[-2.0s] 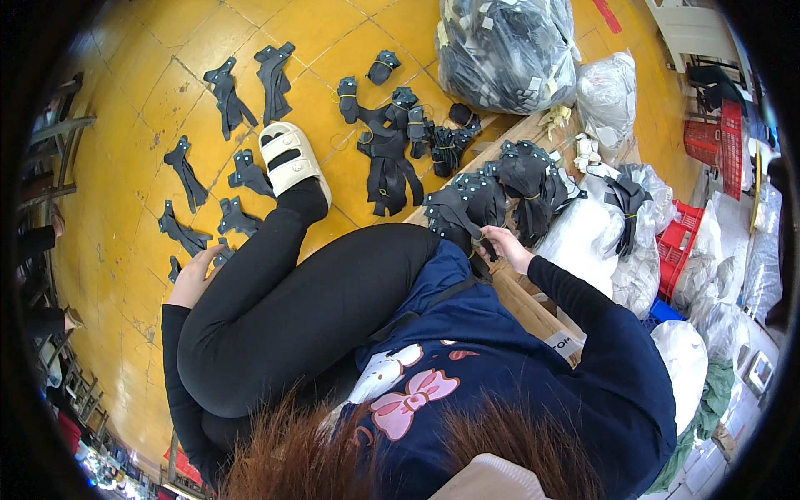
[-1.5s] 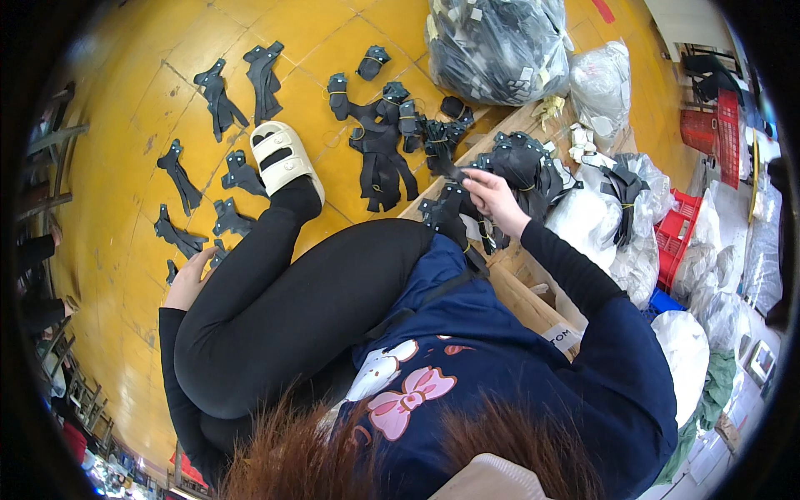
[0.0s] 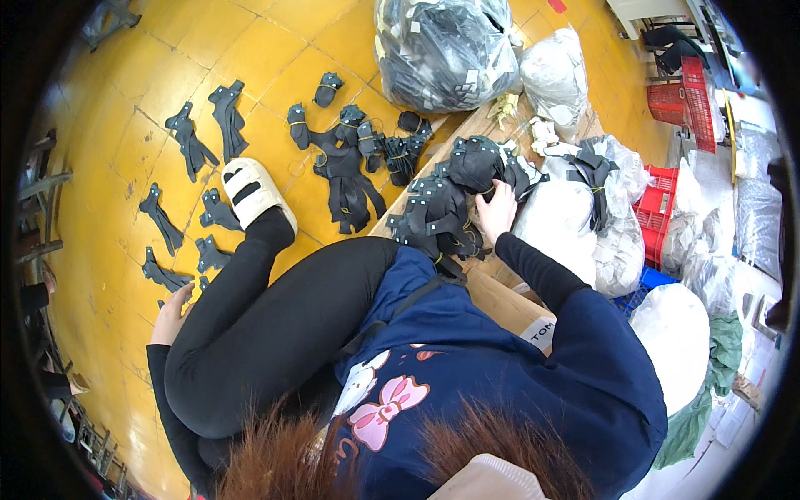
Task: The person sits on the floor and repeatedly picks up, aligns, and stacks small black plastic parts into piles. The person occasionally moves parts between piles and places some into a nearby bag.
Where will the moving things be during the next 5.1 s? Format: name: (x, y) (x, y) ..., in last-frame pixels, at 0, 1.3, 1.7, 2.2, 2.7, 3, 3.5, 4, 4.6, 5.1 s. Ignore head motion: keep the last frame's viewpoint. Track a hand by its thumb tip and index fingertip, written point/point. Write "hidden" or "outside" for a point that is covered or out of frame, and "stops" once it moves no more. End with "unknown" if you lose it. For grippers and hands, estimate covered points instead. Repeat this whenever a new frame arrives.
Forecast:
bundle of black and white leather pieces with yellow band: (594, 177) (594, 177) (594, 177) (594, 177) (594, 177) (594, 177) (590, 174) (534, 110) (110, 282) (191, 361)
banded bundle of black leather pieces: (478, 172) (461, 191) (461, 191) (461, 191) (461, 191) (461, 191) (461, 191) (461, 191) hidden hidden
bundle of black leather pieces with white backs: (520, 172) (510, 170) (506, 170) (523, 123) (508, 136) (508, 136) (508, 136) (508, 136) hidden hidden
left hand: (193, 308)/(191, 286) (192, 308)/(190, 285) (191, 312)/(188, 289) (194, 313)/(188, 288) (192, 314)/(187, 290) (192, 312)/(187, 288) (196, 306)/(191, 284) (214, 295)/(208, 275) (198, 306)/(185, 269) (195, 352)/(194, 334)
right hand: (481, 196)/(496, 182) (499, 195)/(525, 189) (513, 187)/(528, 191) (545, 138)/(558, 132) (495, 178)/(503, 167) (488, 187)/(498, 185) (577, 185)/(602, 171) (552, 114)/(551, 120) (121, 257)/(119, 245) (204, 347)/(201, 340)

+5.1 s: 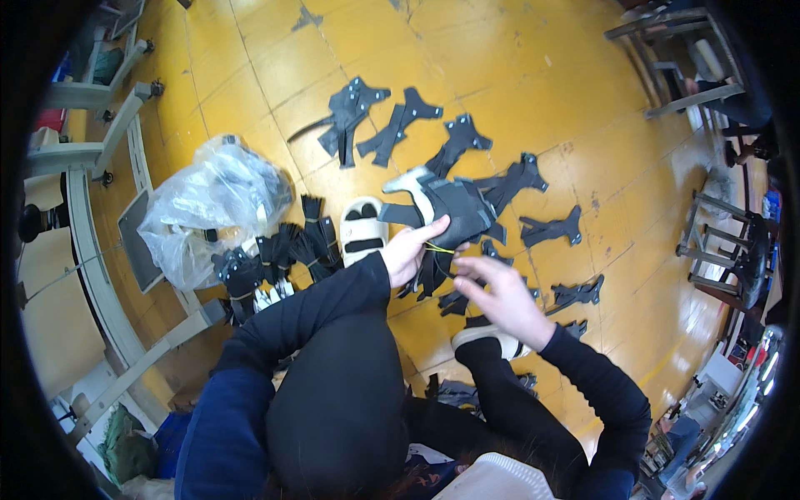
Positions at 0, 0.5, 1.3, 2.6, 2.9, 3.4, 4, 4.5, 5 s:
bundle of black and white leather pieces with yellow band: (445, 215) (430, 198) (430, 201) (427, 195) (421, 199) (429, 206) (448, 234) (462, 233) (457, 221)
curved black leather strip with teal tip: hidden hidden hidden hidden hidden (471, 219) (481, 237) (483, 235) (516, 216)
left hand: (443, 217)/(458, 222) (438, 222)/(441, 210) (423, 255)/(454, 237) (419, 197)/(432, 199) (430, 246)/(424, 228) (433, 270)/(449, 260) (463, 286)/(458, 259) (477, 280)/(463, 247) (470, 276)/(432, 272)
right hand: (461, 285)/(462, 264) (487, 223)/(488, 201) (477, 243)/(481, 234) (555, 189)/(547, 178) (554, 195)/(545, 186) (516, 217)/(512, 213) (475, 245)/(485, 245) (496, 222)/(497, 231) (538, 197)/(534, 204)

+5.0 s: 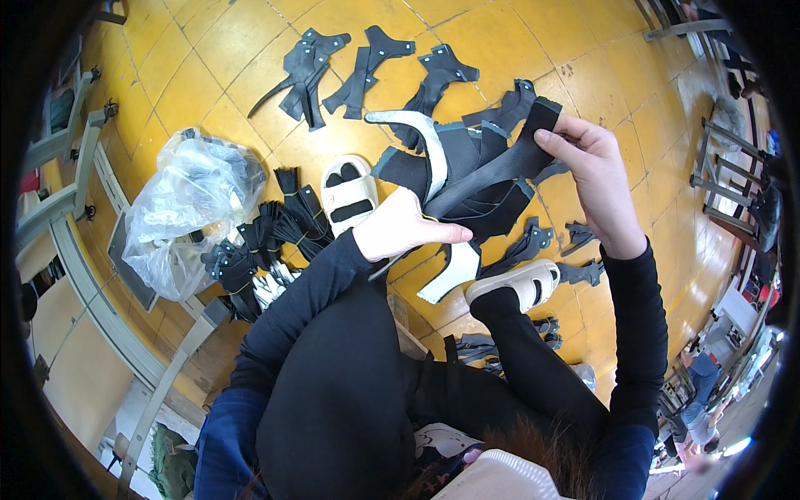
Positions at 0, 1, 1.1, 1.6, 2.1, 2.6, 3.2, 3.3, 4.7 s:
bundle of black and white leather pieces with yellow band: (444, 172) (418, 172) (422, 173) (411, 170) (406, 171) (413, 164) (394, 165) (397, 162) (377, 149)
curved black leather strip with teal tip: (515, 160) (577, 120) (576, 120) (553, 126) (551, 129) (552, 131) (548, 199) (533, 210) (570, 186)
left hand: (468, 238)/(425, 237) (406, 163)/(414, 154) (408, 173)/(412, 160) (413, 210)/(423, 205) (401, 206)/(416, 199) (397, 175)/(425, 159) (371, 163)/(423, 150) (371, 159)/(421, 146) (377, 157)/(396, 162)
right hand: (540, 135)/(536, 142) (614, 111)/(600, 97) (607, 113)/(592, 97) (580, 117)/(563, 101) (580, 118)/(563, 104) (578, 120)/(562, 105) (535, 172)/(525, 146) (520, 182)/(513, 141) (546, 136)/(533, 134)

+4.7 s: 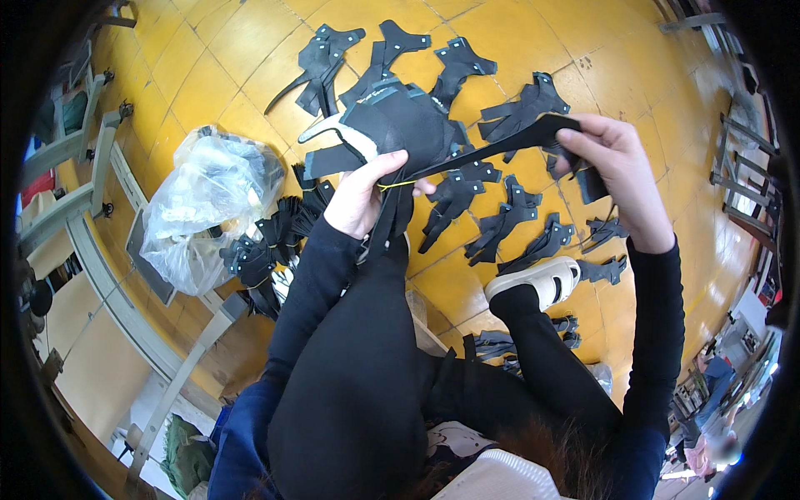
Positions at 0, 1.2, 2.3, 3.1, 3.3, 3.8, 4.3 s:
bundle of black and white leather pieces with yellow band: (394, 144) (428, 158) (400, 192) (413, 156) (416, 145) (411, 136) (410, 137)
curved black leather strip with teal tip: (590, 182) (530, 220) (508, 220) (649, 225) (575, 295) (509, 269) (531, 169)
black Y-shaped leather piece: (535, 134) (466, 181) (498, 141) (658, 113) (508, 230) (419, 178) (416, 149)
left hand: (394, 152)/(414, 157) (455, 224)/(434, 220) (410, 185)/(439, 137) (425, 187)/(439, 177) (407, 184)/(442, 175) (437, 234)/(448, 186) (422, 184)/(419, 149)
right hand: (566, 131)/(552, 128) (507, 173)/(498, 145) (476, 168)/(479, 142) (664, 161)/(652, 127) (521, 241)/(508, 215) (482, 191)/(464, 155) (572, 144)/(553, 116)

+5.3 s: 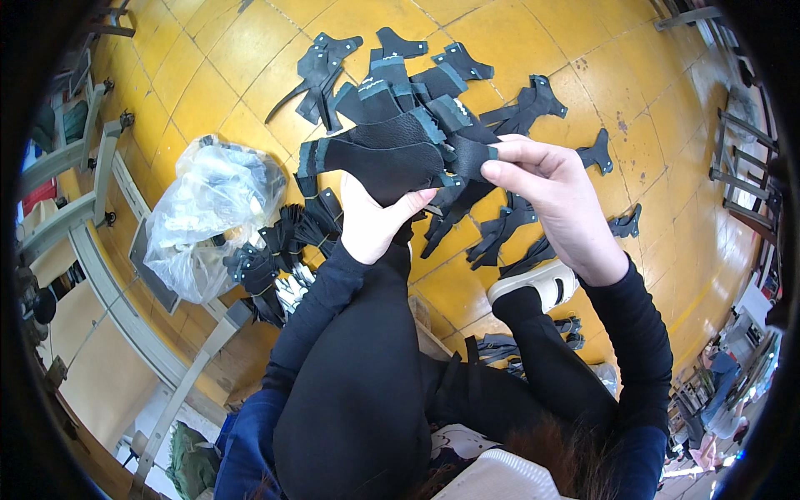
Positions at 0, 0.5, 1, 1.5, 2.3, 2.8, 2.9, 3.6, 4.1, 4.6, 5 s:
bundle of black and white leather pieces with yellow band: (381, 140) (337, 139) (339, 142) (356, 146) (376, 157) (390, 156) (401, 170) (424, 177) (428, 170) (430, 174) (437, 163)
curved black leather strip with teal tip: (472, 160) (478, 142) (492, 135) (458, 141) (482, 120) (492, 123) (497, 117) (484, 104) (507, 95) (485, 96) (496, 91)
left hand: (422, 192)/(409, 165) (386, 165)/(359, 132) (381, 167)/(344, 138) (399, 185)/(375, 149) (409, 216)/(377, 178) (407, 215)/(399, 158) (411, 232)/(412, 172) (429, 240)/(426, 188) (437, 229)/(443, 200) (435, 237)/(441, 218) (440, 228)/(433, 188)
right hand: (494, 166)/(482, 163) (491, 168)/(484, 166) (514, 157)/(504, 108) (500, 158)/(479, 143) (515, 144)/(506, 135) (516, 140)/(509, 127) (498, 154)/(501, 124) (485, 166)/(494, 144) (480, 176)/(503, 112) (479, 190)/(480, 123) (479, 175)/(494, 116)

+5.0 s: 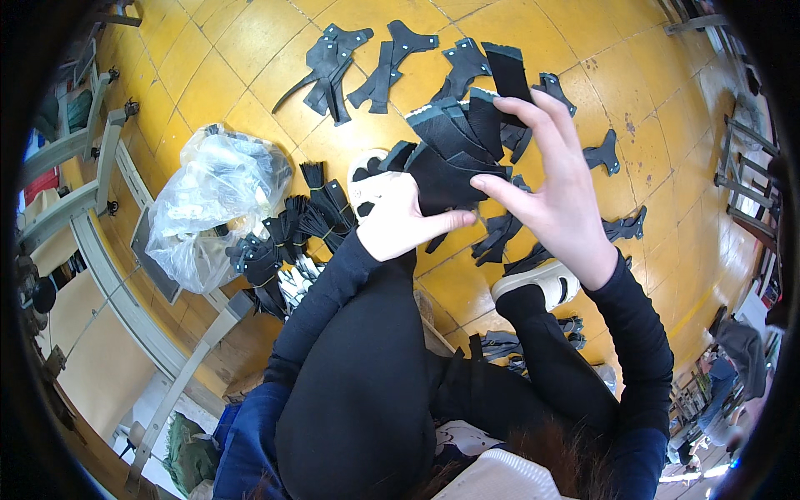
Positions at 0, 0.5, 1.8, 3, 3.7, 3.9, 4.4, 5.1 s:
bundle of black and white leather pieces with yellow band: (448, 156) (431, 157) (427, 164) (421, 161) (358, 142) (347, 140) (397, 140) (390, 184)
curved black leather strip with teal tip: (510, 85) (526, 101) (501, 115) (526, 135) (468, 136) (466, 130) (540, 115) (605, 112)
black Y-shaped leather piece: hidden hidden hidden hidden (452, 172) (449, 163) (508, 148) (573, 93)
left hand: (448, 222)/(441, 182) (435, 216)/(442, 183) (433, 213)/(438, 174) (382, 171)/(426, 142) (409, 188)/(387, 144) (398, 168)/(385, 143) (434, 199)/(429, 172) (396, 226)/(392, 195)
right hand: (491, 170)/(508, 110) (525, 140)/(529, 109) (488, 183)/(498, 131) (550, 134)/(532, 89) (482, 188)/(491, 186) (490, 184)/(505, 180) (548, 140)/(559, 143) (602, 109)/(608, 112)

